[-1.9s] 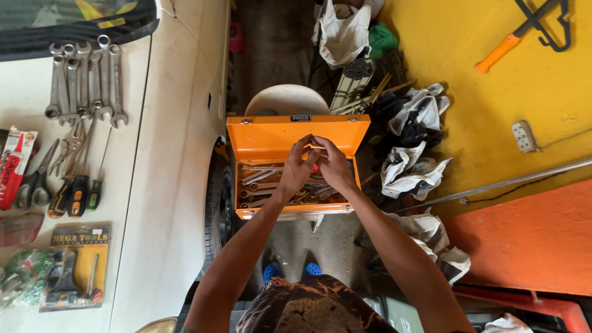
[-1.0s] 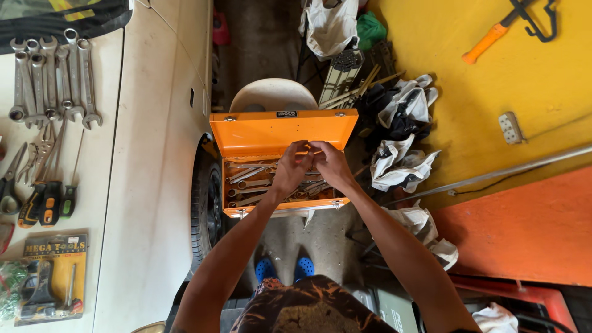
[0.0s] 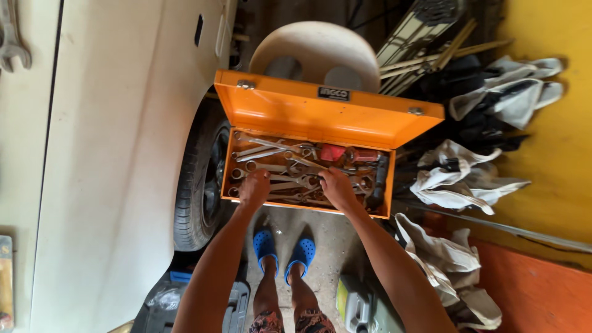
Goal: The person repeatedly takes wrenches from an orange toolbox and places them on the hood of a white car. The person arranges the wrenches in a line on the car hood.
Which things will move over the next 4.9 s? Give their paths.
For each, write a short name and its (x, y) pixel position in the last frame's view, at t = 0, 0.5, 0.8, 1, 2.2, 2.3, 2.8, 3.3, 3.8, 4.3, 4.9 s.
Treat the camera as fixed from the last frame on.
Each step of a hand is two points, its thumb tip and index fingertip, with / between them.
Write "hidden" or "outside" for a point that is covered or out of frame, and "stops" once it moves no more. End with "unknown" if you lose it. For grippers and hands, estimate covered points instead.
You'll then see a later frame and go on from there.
slim silver ring wrench: (273, 144) (273, 144) (273, 150) (277, 152) (297, 200) (318, 203) (380, 254) (317, 235) (150, 163) outside outside
left hand: (267, 178)/(268, 178) (261, 173)/(261, 172) (268, 167)/(269, 165) (268, 169)/(269, 166) (275, 178)/(287, 178) (279, 186)/(290, 173) (311, 221)/(306, 202) (261, 222)/(255, 206) (151, 180)/(150, 176) outside outside
right hand: (321, 181)/(321, 175) (294, 163)/(293, 162) (292, 157)/(292, 153) (293, 158)/(293, 155) (327, 207)/(330, 197) (351, 210)/(352, 203) (419, 236)/(427, 224) (377, 190)/(370, 175) (226, 99)/(210, 87) outside outside

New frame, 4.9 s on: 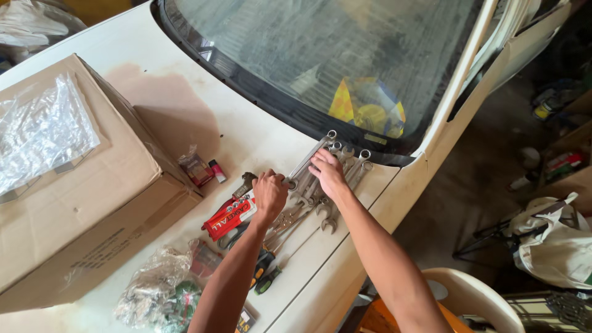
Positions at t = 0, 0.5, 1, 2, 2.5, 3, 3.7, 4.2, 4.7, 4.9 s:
slim silver ring wrench: (310, 157) (300, 156) (299, 157) (292, 152) stops
large silver combination wrench: outside outside outside outside outside outside outside outside (363, 321) (362, 320)
left hand: (285, 185)/(284, 183) (287, 185)/(281, 181) (283, 184)/(282, 179) (393, 217)/(383, 199) outside/(515, 332) outside (381, 323)/(382, 316) (339, 300)/(344, 295) (339, 297)/(338, 292) (339, 298)/(337, 294)
right hand: (315, 158)/(317, 149) (305, 157)/(308, 147) (308, 167)/(307, 158) (401, 236)/(386, 221) outside/(517, 312) outside outside outside outside/(385, 332) outside/(383, 330)

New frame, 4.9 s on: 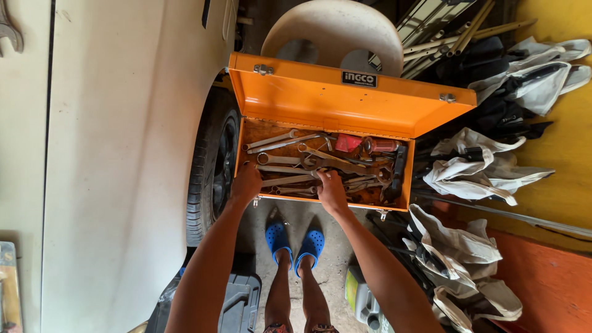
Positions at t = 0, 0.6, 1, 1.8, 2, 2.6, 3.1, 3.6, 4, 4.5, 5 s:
large silver combination wrench: (285, 180) (294, 175) (314, 182) outside outside outside outside (112, 288) outside outside outside
left hand: (256, 170)/(254, 166) (258, 171)/(260, 162) (279, 157)/(273, 136) (345, 213)/(348, 189) (344, 221)/(352, 197) (334, 243)/(335, 219) (287, 248)/(287, 227) (202, 187)/(197, 162) (85, 153)/(69, 131) outside outside
right hand: (321, 187)/(319, 172) (320, 186)/(323, 173) (334, 198)/(331, 200) (422, 181)/(410, 176) (419, 209)/(418, 199) (429, 214)/(414, 197) (370, 220)/(369, 203) (224, 130)/(219, 130) (137, 18)/(136, 31) outside outside

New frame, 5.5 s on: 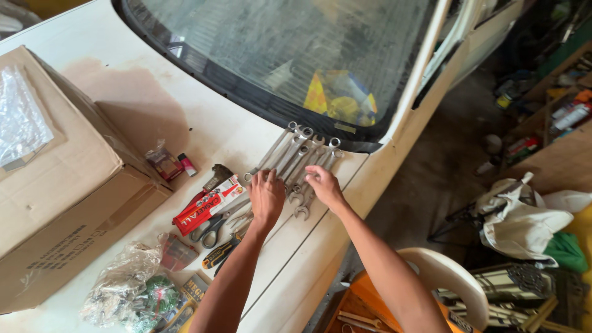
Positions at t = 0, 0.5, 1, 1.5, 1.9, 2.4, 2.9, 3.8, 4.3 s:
left hand: (279, 182)/(275, 172) (331, 209)/(325, 192) (469, 314)/(469, 302) outside outside/(430, 305) (395, 318)/(397, 296) (394, 326)/(393, 317) (358, 300)/(366, 294) (352, 301)/(364, 297)
right hand: (308, 177)/(307, 169) (339, 219)/(330, 204) (479, 306)/(471, 277) outside/(474, 329) outside outside outside outside/(395, 328) outside/(394, 329)

